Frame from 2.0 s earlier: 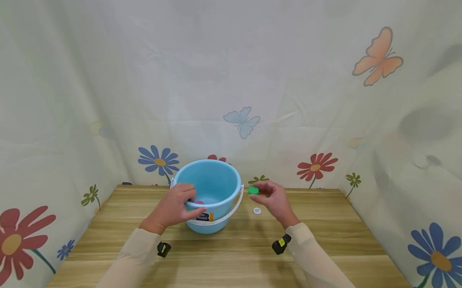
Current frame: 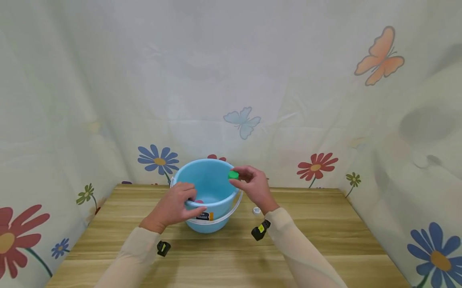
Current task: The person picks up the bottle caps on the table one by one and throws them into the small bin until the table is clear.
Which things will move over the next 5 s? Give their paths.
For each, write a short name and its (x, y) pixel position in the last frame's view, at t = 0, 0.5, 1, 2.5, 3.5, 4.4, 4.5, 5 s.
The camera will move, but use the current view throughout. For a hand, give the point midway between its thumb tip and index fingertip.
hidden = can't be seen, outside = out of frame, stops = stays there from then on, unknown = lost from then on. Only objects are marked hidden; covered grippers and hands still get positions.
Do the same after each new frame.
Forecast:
right hand: (227, 174) (224, 173) (222, 173) (220, 171) (227, 170) (240, 174) (241, 175) (244, 179)

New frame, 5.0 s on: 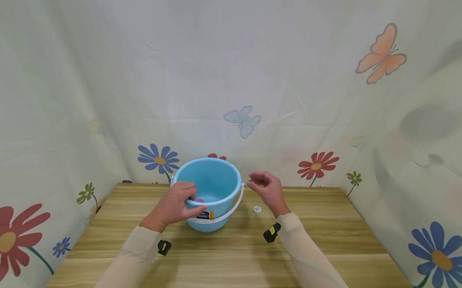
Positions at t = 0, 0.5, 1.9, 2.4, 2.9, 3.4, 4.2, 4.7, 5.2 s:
right hand: (244, 178) (248, 183) (251, 195) (250, 199) (251, 202) (251, 204) stops

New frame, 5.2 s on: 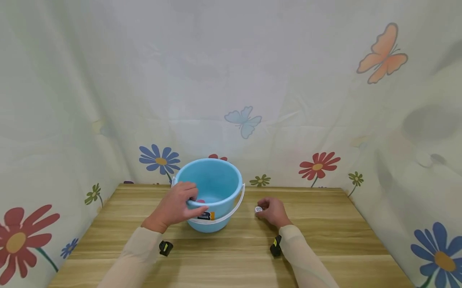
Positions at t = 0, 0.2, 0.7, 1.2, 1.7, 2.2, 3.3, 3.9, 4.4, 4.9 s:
white bottle cap: (258, 209) (258, 209) (259, 209) (259, 209) (258, 209) (258, 208) (258, 200) (255, 195) (254, 189) (252, 183)
right hand: (252, 208) (252, 208) (253, 208) (253, 208) (251, 208) (252, 206) (252, 198) (249, 193) (248, 188) (246, 182)

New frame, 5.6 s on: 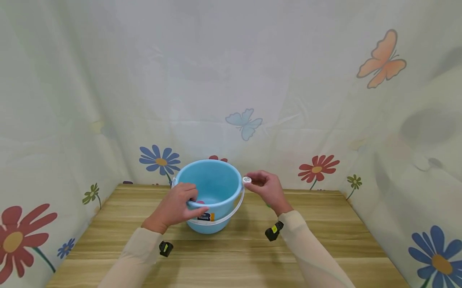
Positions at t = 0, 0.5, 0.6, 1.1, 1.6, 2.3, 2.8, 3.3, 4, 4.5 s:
white bottle cap: (247, 180) (240, 177) (238, 176) (234, 176) (231, 174) (228, 173) (228, 173) (227, 173) (225, 179) hidden
right hand: (241, 179) (234, 176) (233, 175) (229, 174) (227, 172) stops

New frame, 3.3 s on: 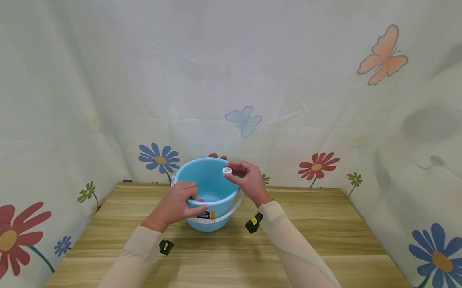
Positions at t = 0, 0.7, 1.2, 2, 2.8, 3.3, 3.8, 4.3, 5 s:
right hand: (222, 169) (221, 169) (224, 168) (237, 170) (249, 176) (256, 180) (260, 182) (264, 185) (265, 190)

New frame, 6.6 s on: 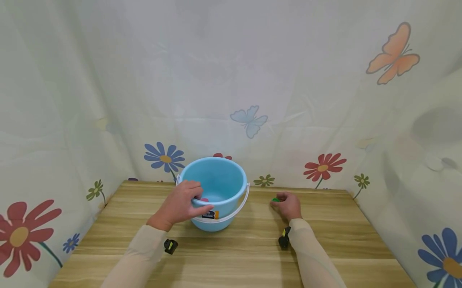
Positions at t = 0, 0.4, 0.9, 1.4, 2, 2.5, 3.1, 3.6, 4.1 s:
green bottle cap: (276, 200) (276, 200) (276, 201) (276, 201) (275, 202) (277, 200) (277, 193) (276, 188) (272, 184)
right hand: (269, 198) (268, 198) (269, 200) (269, 200) (269, 200) (270, 198) (271, 191) (269, 186) (267, 183)

